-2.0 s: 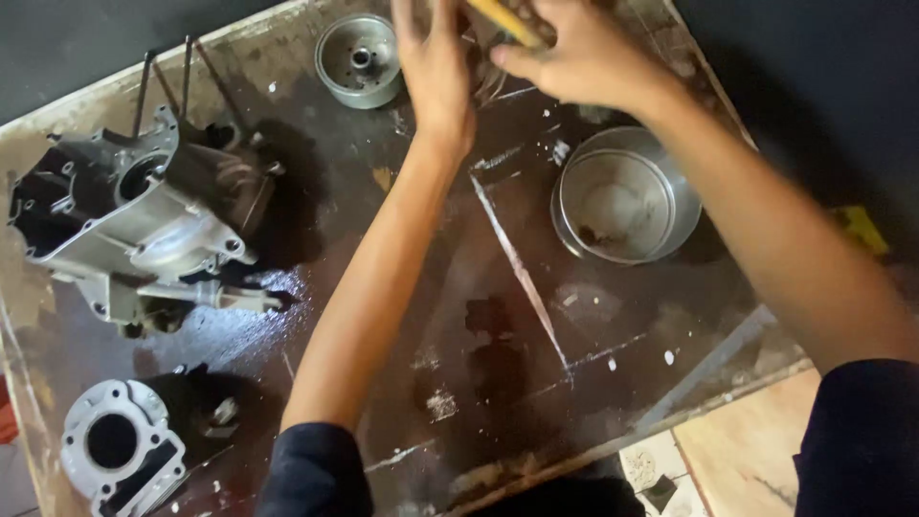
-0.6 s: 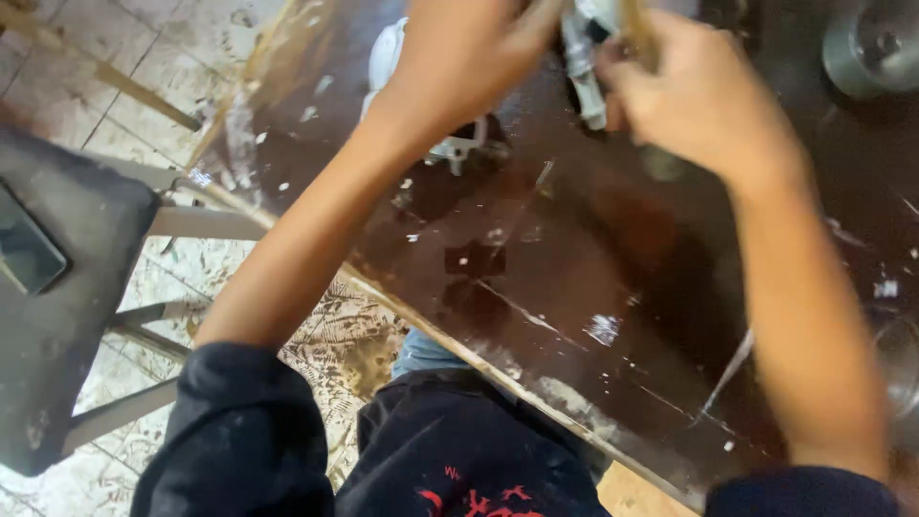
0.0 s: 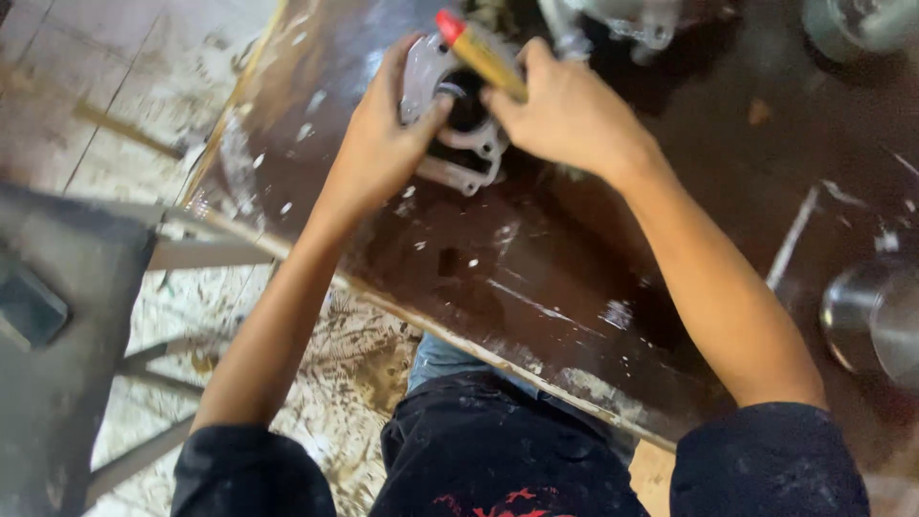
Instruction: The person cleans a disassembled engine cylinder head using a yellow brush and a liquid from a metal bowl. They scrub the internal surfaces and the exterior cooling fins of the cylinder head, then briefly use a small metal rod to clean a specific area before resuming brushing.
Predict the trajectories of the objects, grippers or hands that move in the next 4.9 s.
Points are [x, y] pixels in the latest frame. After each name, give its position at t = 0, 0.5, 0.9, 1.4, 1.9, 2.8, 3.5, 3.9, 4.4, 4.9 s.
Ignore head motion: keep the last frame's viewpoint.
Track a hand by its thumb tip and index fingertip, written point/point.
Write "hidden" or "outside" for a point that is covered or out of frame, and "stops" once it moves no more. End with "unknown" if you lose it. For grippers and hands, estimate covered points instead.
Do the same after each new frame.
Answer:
silver engine cylinder head: [454, 112] [665, 217] [750, 200] [755, 188] [740, 190] [728, 167] [737, 171] [730, 179] [736, 175] [742, 171]
yellow brush with red tip: [491, 68] [732, 197] [863, 203] outside outside outside outside [911, 172] outside outside
left hand: [448, 101]/[411, 36] [696, 201]/[722, 133] [806, 182]/[846, 131] [812, 182]/[894, 93] [769, 173]/[758, 128] [751, 108]/[760, 83] [767, 79]/[781, 92] [763, 74]/[784, 81] [771, 77]/[789, 89] [771, 78]/[791, 87]
right hand: [494, 91]/[537, 70] [718, 230]/[744, 232] [846, 225]/[861, 247] outside outside outside [900, 116]/[887, 119] [899, 115]/[904, 114] [878, 125]/[873, 128] [900, 131]/[892, 129]

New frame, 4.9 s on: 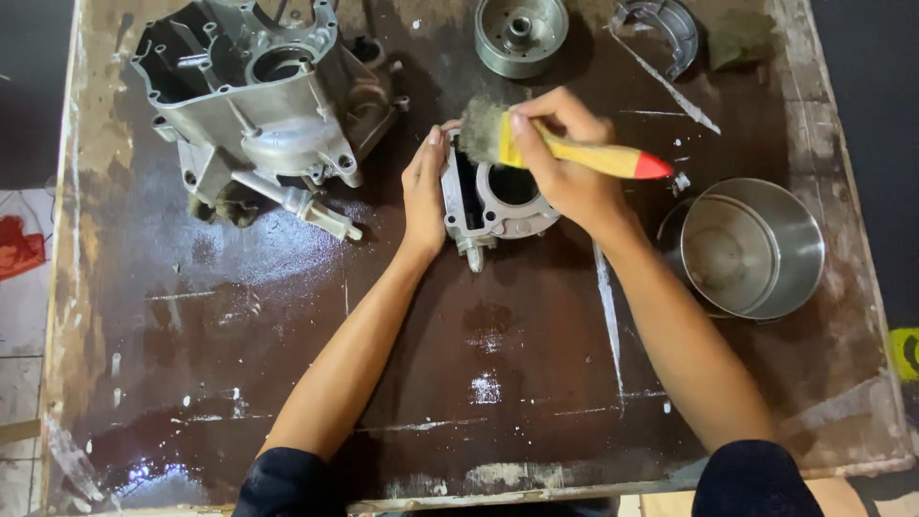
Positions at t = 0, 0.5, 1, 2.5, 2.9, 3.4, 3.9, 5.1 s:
yellow brush with red tip: [563, 151] [593, 157] [597, 164] [579, 152] [623, 119] [588, 130] [575, 155] [616, 168]
right hand: [509, 142]/[511, 139] [541, 130]/[543, 131] [547, 144]/[552, 144] [530, 132]/[547, 133] [604, 89]/[584, 92] [547, 117]/[545, 87] [541, 137]/[533, 117] [576, 139]/[566, 137]

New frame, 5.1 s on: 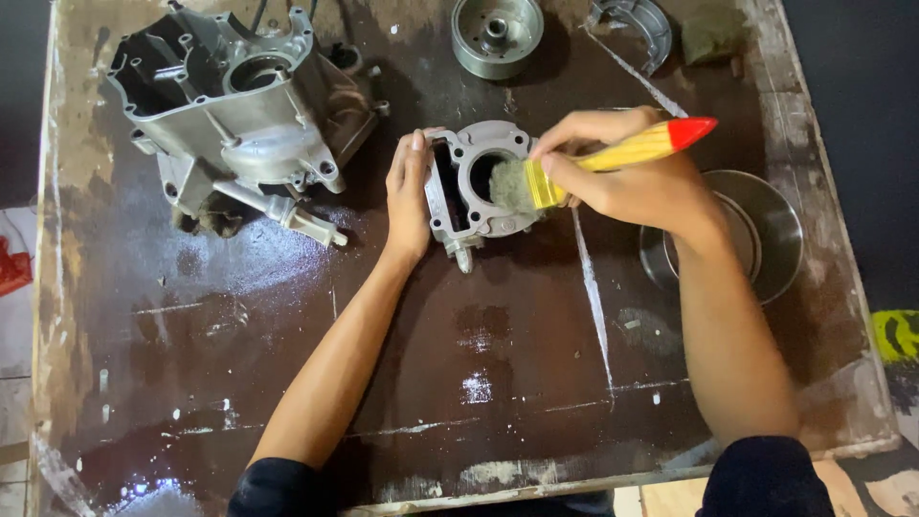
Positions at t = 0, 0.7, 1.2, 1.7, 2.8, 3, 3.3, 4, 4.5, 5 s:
yellow brush with red tip: [596, 162] [640, 143] [625, 152] [565, 167] [538, 157] [544, 152] [543, 171] [693, 103] [680, 51] [652, 98]
left hand: [414, 138]/[443, 134] [415, 137]/[443, 135] [410, 136]/[442, 133] [408, 137]/[439, 135] [409, 138]/[435, 139] [408, 140]/[432, 137] [412, 139]/[433, 147] [589, 166]/[601, 84] [628, 52]/[653, 25] [605, 106]/[637, 71]
right hand: [555, 135]/[545, 134] [587, 134]/[584, 135] [569, 148]/[555, 145] [513, 164]/[500, 155] [500, 148]/[489, 125] [502, 152]/[490, 129] [501, 156]/[493, 135] [645, 101]/[657, 90] [743, 68]/[740, 64] [708, 113]/[730, 104]

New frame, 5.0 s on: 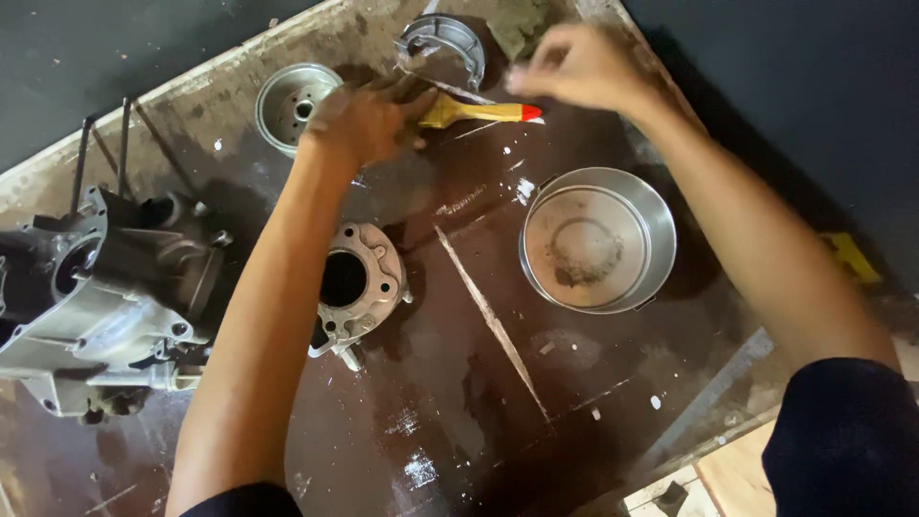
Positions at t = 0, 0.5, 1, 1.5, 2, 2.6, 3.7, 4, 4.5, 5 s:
silver engine cylinder head: [356, 287] [356, 287] [356, 287] [356, 287] [356, 287] [356, 287] [356, 287] [356, 287] [320, 265] [332, 255]
yellow brush with red tip: [462, 111] [380, 139] stops
folded reddish sandpaper: hidden hidden [371, 75] [167, 212] [180, 223] [246, 205] [280, 248] [251, 217] [269, 243] [263, 272]
left hand: [420, 138]/[436, 91] [449, 94]/[457, 77] [380, 80]/[377, 82] [164, 222]/[184, 195] [213, 249]/[155, 197] [272, 249]/[216, 227] [261, 202]/[228, 231] [251, 230]/[235, 231] [247, 277]/[237, 243] [281, 276]/[254, 238]
right hand: [521, 101]/[541, 82] [563, 42]/[567, 37] [409, 109]/[415, 104] [217, 224]/[214, 217] [219, 264]/[194, 228] [259, 208]/[255, 187] [285, 227]/[294, 213] [282, 205]/[269, 190] [296, 257]/[267, 246] [283, 285]/[257, 274]

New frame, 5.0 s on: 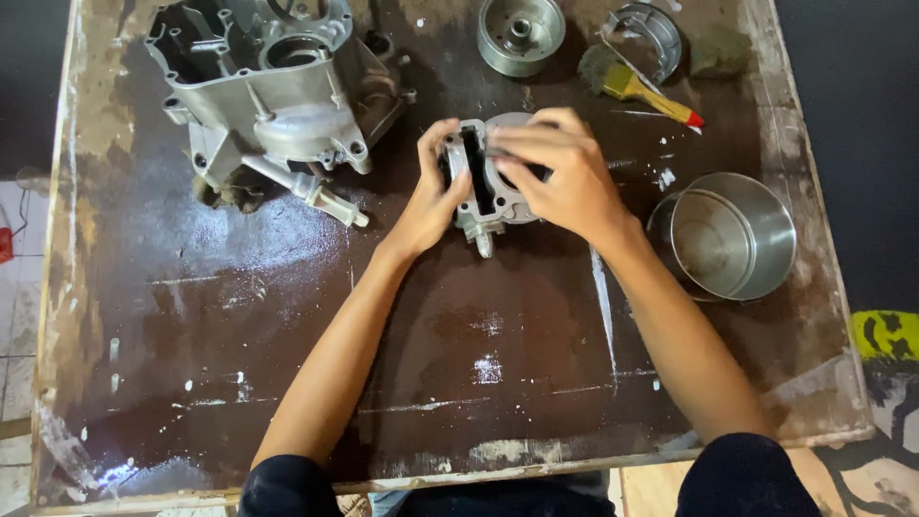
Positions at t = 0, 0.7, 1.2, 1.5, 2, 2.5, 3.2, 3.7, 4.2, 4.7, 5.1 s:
folded reddish sandpaper: [494, 146] [507, 122] [500, 135] [497, 137] [475, 153] [478, 166] [499, 167] [499, 181] [532, 186] [552, 166] [531, 184]
left hand: [467, 166]/[449, 125] [501, 230]/[457, 141] [502, 230]/[458, 144] [500, 229]/[459, 144] [500, 230]/[460, 146] [500, 231]/[453, 140] [492, 233]/[458, 131] [491, 232]/[455, 128] [494, 231]/[462, 149] [500, 226]/[459, 159] [498, 229]/[460, 159]
right hand: [500, 166]/[490, 145] [508, 159]/[494, 139] [511, 148]/[503, 125] [509, 152]/[501, 130] [493, 156]/[492, 146] [504, 161]/[493, 154] [513, 170]/[509, 154] [526, 182]/[511, 170] [534, 214]/[522, 198] [550, 199]/[539, 191] [542, 200]/[535, 189]

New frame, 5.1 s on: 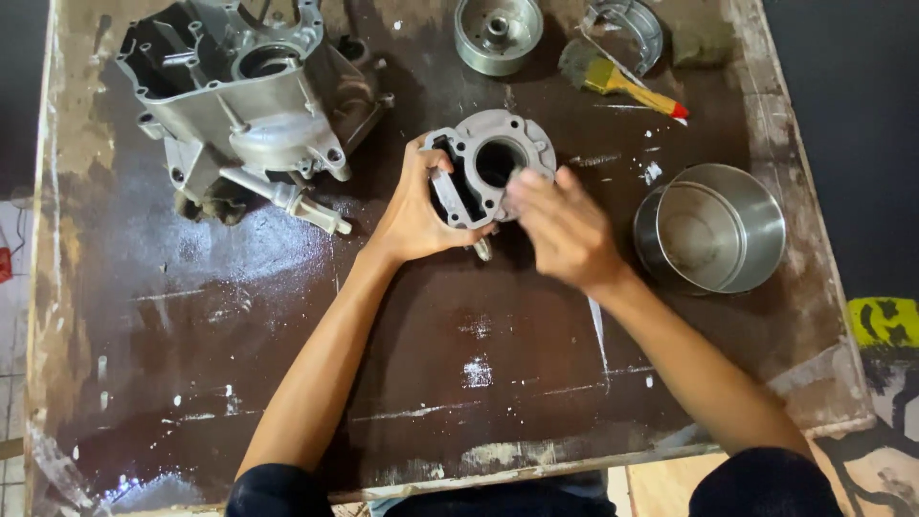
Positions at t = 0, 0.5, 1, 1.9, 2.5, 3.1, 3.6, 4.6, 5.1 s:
folded reddish sandpaper: [518, 184] [526, 182] [534, 177] [523, 188] [514, 196] [537, 171] [533, 169] [534, 170] [535, 162]
left hand: [488, 229]/[446, 160] [488, 231]/[445, 165] [477, 224]/[458, 185] [455, 176]/[435, 142] [430, 150]/[439, 135] [442, 151]/[438, 117] [455, 159]/[448, 128] stops

